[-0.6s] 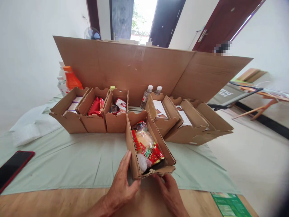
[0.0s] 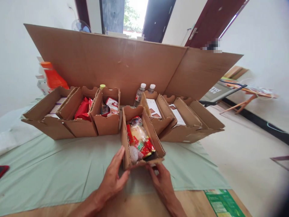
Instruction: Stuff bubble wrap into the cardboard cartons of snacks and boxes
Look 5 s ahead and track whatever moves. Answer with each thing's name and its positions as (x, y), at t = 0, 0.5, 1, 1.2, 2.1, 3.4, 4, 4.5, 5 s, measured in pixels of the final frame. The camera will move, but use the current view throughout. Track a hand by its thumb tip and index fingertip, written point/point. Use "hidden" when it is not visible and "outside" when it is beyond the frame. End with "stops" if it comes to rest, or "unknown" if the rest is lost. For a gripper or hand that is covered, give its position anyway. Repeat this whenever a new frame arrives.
cardboard carton with rice cracker pack: (141, 139) (135, 116) (134, 114) (132, 107) stops
cardboard carton with maroon and white pouch: (107, 112) (107, 112) (107, 112) (107, 112) (123, 184) (156, 144) (150, 140) stops
bubble wrap piece: hidden hidden hidden (7, 134) (7, 134) (7, 134) (7, 134) (5, 129) (44, 183)
left hand: (126, 168)/(126, 148) (122, 139)/(122, 133) (124, 136)/(123, 129) (124, 160)/(126, 147) (79, 194)/(82, 177) (128, 169)/(121, 147) (42, 169)/(50, 159) outside (18, 183)/(29, 185)
right hand: (150, 164)/(147, 163) (145, 153)/(141, 148) (161, 135)/(162, 125) (139, 135)/(134, 129) (164, 203)/(150, 196) (161, 163)/(163, 158) unknown

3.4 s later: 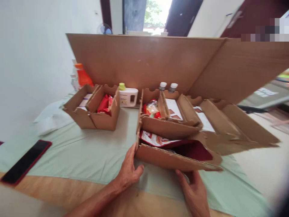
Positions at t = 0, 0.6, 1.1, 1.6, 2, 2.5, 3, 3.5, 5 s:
cardboard carton with maroon and white pouch: (174, 148) (168, 144) stops
bubble wrap piece: (51, 121) (51, 121) (51, 116) (76, 160) (123, 201) (126, 193) (134, 191) (135, 188) (117, 180)
left hand: (141, 167)/(136, 144) (73, 150)/(78, 144) (45, 117)/(43, 116) (60, 156)/(66, 159) (110, 181)/(109, 186) (105, 185)/(104, 172) (100, 171)/(100, 157) (121, 189)/(126, 172) (114, 153)/(119, 142)

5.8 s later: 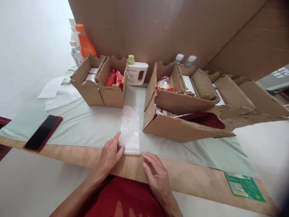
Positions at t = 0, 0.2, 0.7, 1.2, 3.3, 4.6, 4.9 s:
cardboard carton with maroon and white pouch: (185, 119) (185, 119) (185, 119) (185, 119) (191, 118) (190, 120) (185, 132)
bubble wrap piece: (131, 131) (130, 131) (126, 140) (127, 144) hidden (132, 84) (132, 84)
left hand: (120, 145)/(120, 131) (120, 145)/(120, 132) (120, 151)/(122, 145) (120, 152)/(123, 146) (172, 120)/(171, 122) (159, 131)/(148, 110) (152, 137)/(147, 127)
right hand: (144, 162)/(140, 154) (139, 156)/(132, 150) (138, 157)/(134, 151) (137, 157)/(134, 149) unknown

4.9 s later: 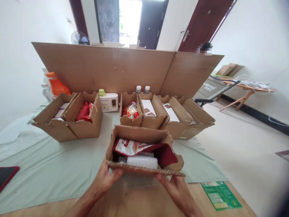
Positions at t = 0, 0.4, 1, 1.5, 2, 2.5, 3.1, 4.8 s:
cardboard carton with maroon and white pouch: (142, 154) (146, 145) (115, 155) (117, 144) (107, 119) (106, 114) stops
cardboard carton with red snack bags: (84, 116) (84, 116) (84, 116) (84, 116) (84, 116) (84, 116) (84, 115) (144, 138)
left hand: (118, 166)/(118, 154) (115, 162)/(114, 146) (91, 150)/(90, 134) (119, 182)/(104, 154) (100, 143)/(100, 138) (104, 139)/(100, 132) (105, 202)/(114, 195) (51, 155)/(55, 150)
right hand: (155, 169)/(155, 151) (156, 170)/(154, 162) (135, 190)/(141, 166) (129, 166)/(130, 158) (123, 148)/(126, 140) (122, 153)/(121, 147) (84, 125)/(80, 123) unknown

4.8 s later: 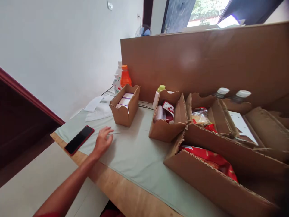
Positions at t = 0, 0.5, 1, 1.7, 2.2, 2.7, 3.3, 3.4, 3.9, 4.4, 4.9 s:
bubble wrap piece: (99, 113) (100, 111) (130, 167) (176, 211) (176, 208) (172, 205) outside (160, 215) (150, 195) (147, 179) (152, 187)
left hand: (112, 134)/(115, 131) (107, 114)/(105, 111) (118, 171)/(124, 173) outside (144, 196)/(152, 179) (139, 188)/(144, 176) (140, 164)/(143, 162) (144, 158)/(148, 155) outside/(144, 212) (137, 192)/(140, 179) (136, 204)/(143, 199)

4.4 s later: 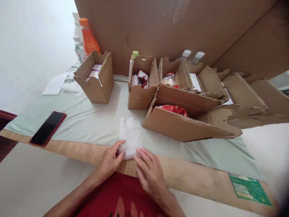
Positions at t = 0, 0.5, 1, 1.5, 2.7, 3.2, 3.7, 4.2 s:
cardboard carton with red snack bags: (184, 116) (184, 116) (184, 116) (184, 116) (184, 116) (187, 120) (183, 118) (168, 148)
bubble wrap piece: (130, 139) (134, 143) (135, 146) (134, 145) (258, 139) (218, 127) (199, 121) (199, 121)
left hand: (123, 151)/(125, 142) (124, 158)/(129, 153) (125, 154)/(129, 146) (126, 147)/(127, 142) (156, 135)/(167, 120) (159, 120)/(171, 119) (153, 125)/(145, 107) (134, 150)/(128, 132)
right hand: (141, 165)/(134, 158) (137, 158)/(131, 156) (139, 157)/(132, 155) (139, 155)/(136, 150) (272, 145)/(270, 139) (199, 115)/(197, 118) (246, 139)/(241, 132) (193, 165)/(190, 158)

